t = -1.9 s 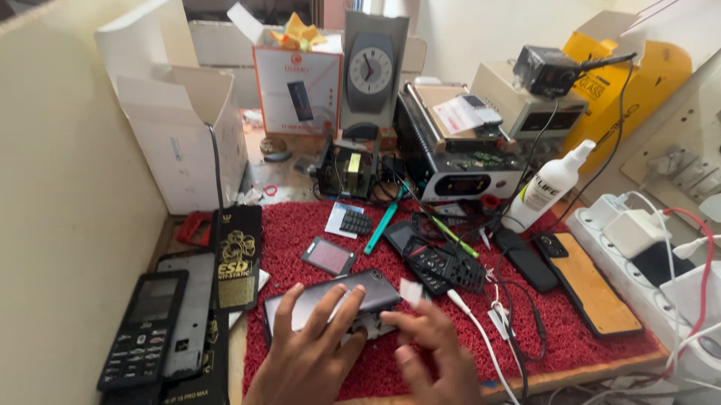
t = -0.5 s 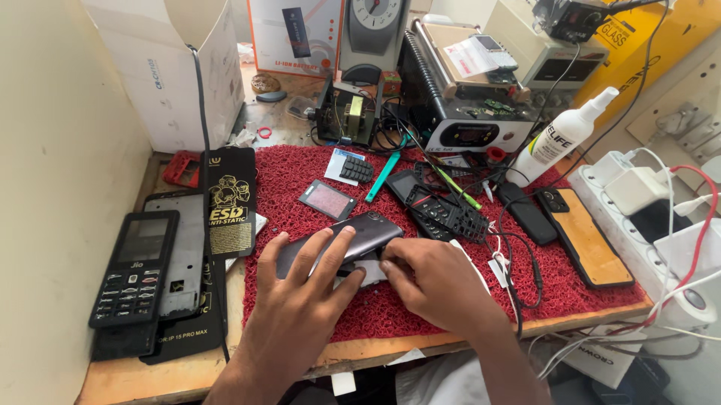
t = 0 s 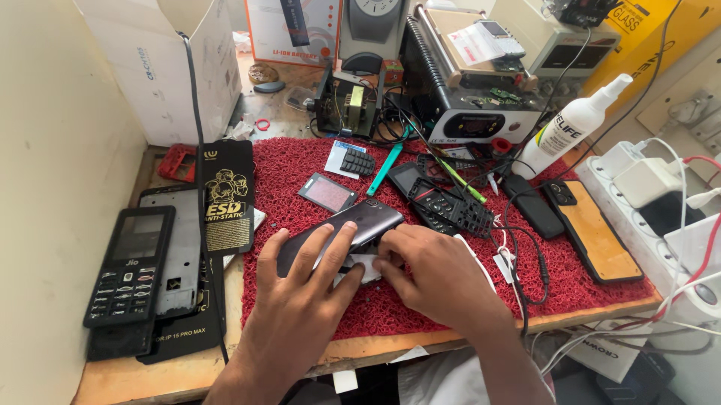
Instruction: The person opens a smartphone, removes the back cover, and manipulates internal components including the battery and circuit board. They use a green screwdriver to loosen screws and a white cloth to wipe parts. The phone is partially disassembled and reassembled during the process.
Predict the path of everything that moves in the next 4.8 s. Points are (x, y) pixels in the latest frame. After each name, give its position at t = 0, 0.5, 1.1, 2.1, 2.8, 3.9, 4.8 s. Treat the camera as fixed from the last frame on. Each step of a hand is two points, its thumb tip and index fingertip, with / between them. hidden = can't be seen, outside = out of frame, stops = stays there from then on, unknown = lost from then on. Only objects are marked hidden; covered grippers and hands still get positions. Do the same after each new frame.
dark grey smartphone back cover: (339, 236) (340, 233) (341, 234) (338, 241) (342, 213) (338, 213) (337, 221)
left hand: (348, 292)/(353, 266) (345, 295)/(343, 283) (349, 292)/(354, 273) (339, 300)/(355, 274) (341, 275)/(360, 239) stops
right hand: (379, 266)/(391, 258) (385, 267)/(388, 256) (379, 263)/(388, 247) (390, 294)/(373, 276) (389, 270)/(373, 243) (399, 267)/(376, 231) (410, 276)/(385, 241)

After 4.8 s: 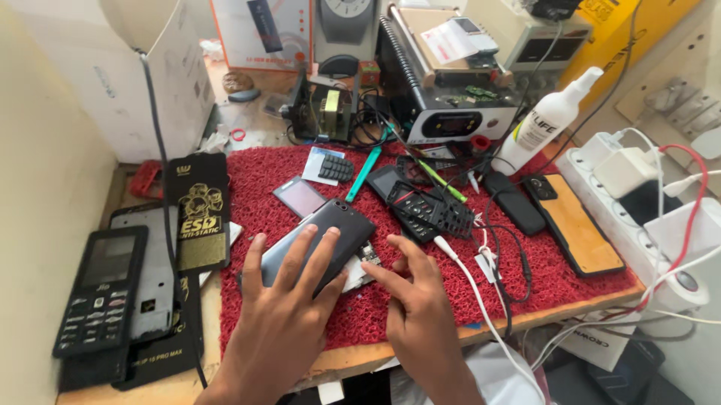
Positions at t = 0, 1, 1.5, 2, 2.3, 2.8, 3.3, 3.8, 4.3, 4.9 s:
dark grey smartphone back cover: (313, 247) (312, 247) (311, 233) (311, 236) (308, 237) (306, 233) (310, 240) (308, 236) (308, 242) (308, 242)
left hand: (323, 309)/(340, 269) (323, 308)/(323, 277) (319, 294)/(320, 272) (320, 294)/(318, 272) (320, 298)/(324, 270) (315, 291)/(327, 265) (321, 297)/(327, 270) (320, 290)/(324, 264) (318, 296)/(328, 270) (328, 302)/(332, 265)
right hand: (393, 298)/(364, 264) (381, 304)/(349, 270) (366, 296)/(338, 260) (374, 303)/(343, 265) (374, 292)/(346, 266) (371, 291)/(344, 259) (370, 283)/(347, 263) (369, 284)/(345, 256) (377, 285)/(353, 256) (484, 293)/(481, 271)

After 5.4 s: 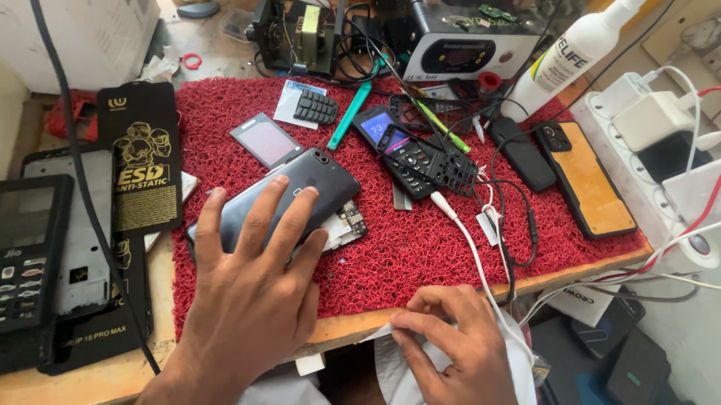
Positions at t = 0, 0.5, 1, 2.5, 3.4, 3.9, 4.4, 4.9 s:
small white tape roll: (310, 363) (310, 363) (310, 363) outside outside (414, 294) hidden hidden
left hand: (312, 280)/(316, 233) (308, 284)/(313, 240) (300, 282)/(307, 243) (306, 282)/(313, 238) (309, 286)/(311, 240) (291, 270)/(300, 233) (279, 249)/(273, 215) (272, 244)/(255, 206)
right hand: (395, 335)/(398, 319) (395, 349)/(399, 336) (310, 391)/(324, 330) outside/(308, 397) outside/(309, 404) (400, 310)/(413, 262) (351, 242)/(347, 221) (343, 232)/(339, 207)

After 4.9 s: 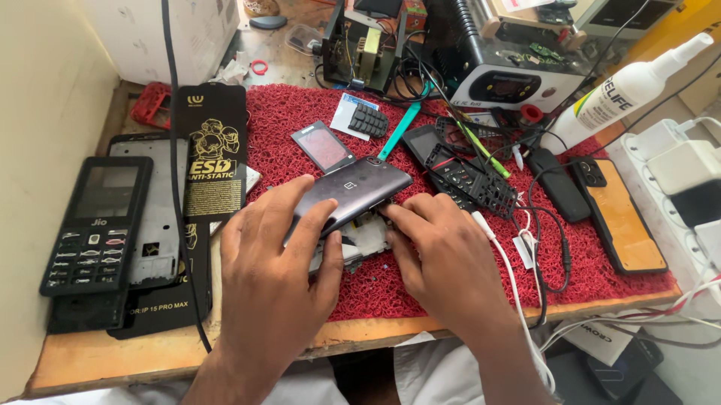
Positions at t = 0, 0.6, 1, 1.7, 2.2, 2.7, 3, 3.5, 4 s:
left hand: (335, 237)/(326, 201) (332, 241)/(314, 201) (337, 242)/(319, 199) (330, 248)/(314, 198) (316, 243)/(305, 190) (311, 232)/(304, 194) (315, 231)/(311, 198) (317, 238)/(315, 206) (313, 243)/(311, 210)
right hand: (392, 235)/(391, 212) (378, 235)/(387, 229) (385, 234)/(389, 233) (384, 234)/(384, 225) (387, 235)/(387, 229) (396, 236)/(363, 201) (401, 243)/(359, 203) (399, 238)/(368, 207) (395, 241)/(392, 224)

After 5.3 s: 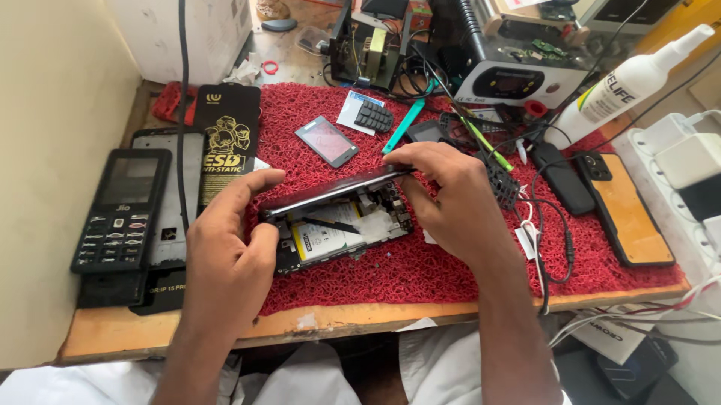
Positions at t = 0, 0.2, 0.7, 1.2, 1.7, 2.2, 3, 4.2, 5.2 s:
dark grey smartphone back cover: (336, 190) (341, 186) (347, 180) (340, 176) (340, 179) (343, 183) (345, 176) (337, 183) (336, 180)
green screwdriver: (482, 142) (482, 142) (482, 142) (482, 142) (475, 137) (479, 146) (521, 145) (292, 257) (285, 251)
left hand: (259, 227)/(276, 178) (264, 214)/(280, 170) (270, 205)/(284, 165) (269, 201)/(277, 165) (269, 205)/(284, 177) (269, 209)/(284, 180) (272, 206)/(287, 175) (261, 210)/(276, 184) (259, 210)/(275, 180)
right hand: (404, 179)/(391, 157) (409, 177)/(398, 151) (412, 171)/(406, 144) (515, 159)/(520, 139) (502, 159)/(504, 150) (509, 165)/(512, 159) (544, 150)/(553, 148) (308, 289)/(297, 263) (287, 276)/(282, 247)

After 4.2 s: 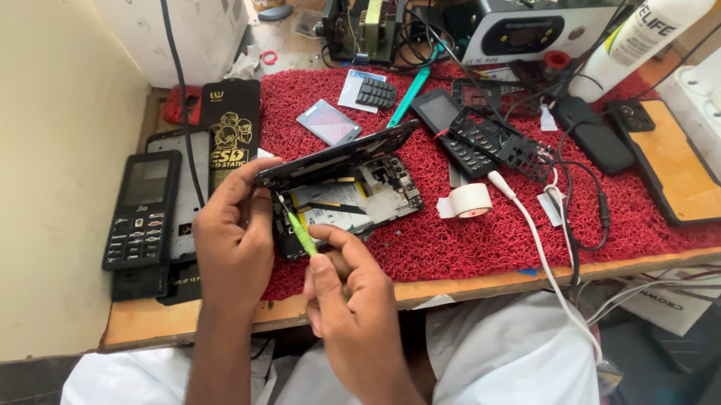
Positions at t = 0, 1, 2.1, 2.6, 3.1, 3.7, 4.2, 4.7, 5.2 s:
green screwdriver: (302, 234) (292, 228) (285, 224) (287, 223) (286, 220) (298, 224) (297, 226) (291, 224) (302, 234)
left hand: (265, 189)/(276, 162) (262, 189)/(274, 158) (262, 186)/(275, 160) (262, 183)/(272, 154) (260, 183)/(270, 153) stops
right hand: (314, 261)/(305, 238) (293, 250)/(289, 223) (280, 236)/(279, 228) (295, 228)/(296, 206) (296, 228)/(298, 195) (286, 230)/(306, 192) (288, 231)/(298, 199) (289, 229)/(294, 205) (292, 241)/(304, 231)

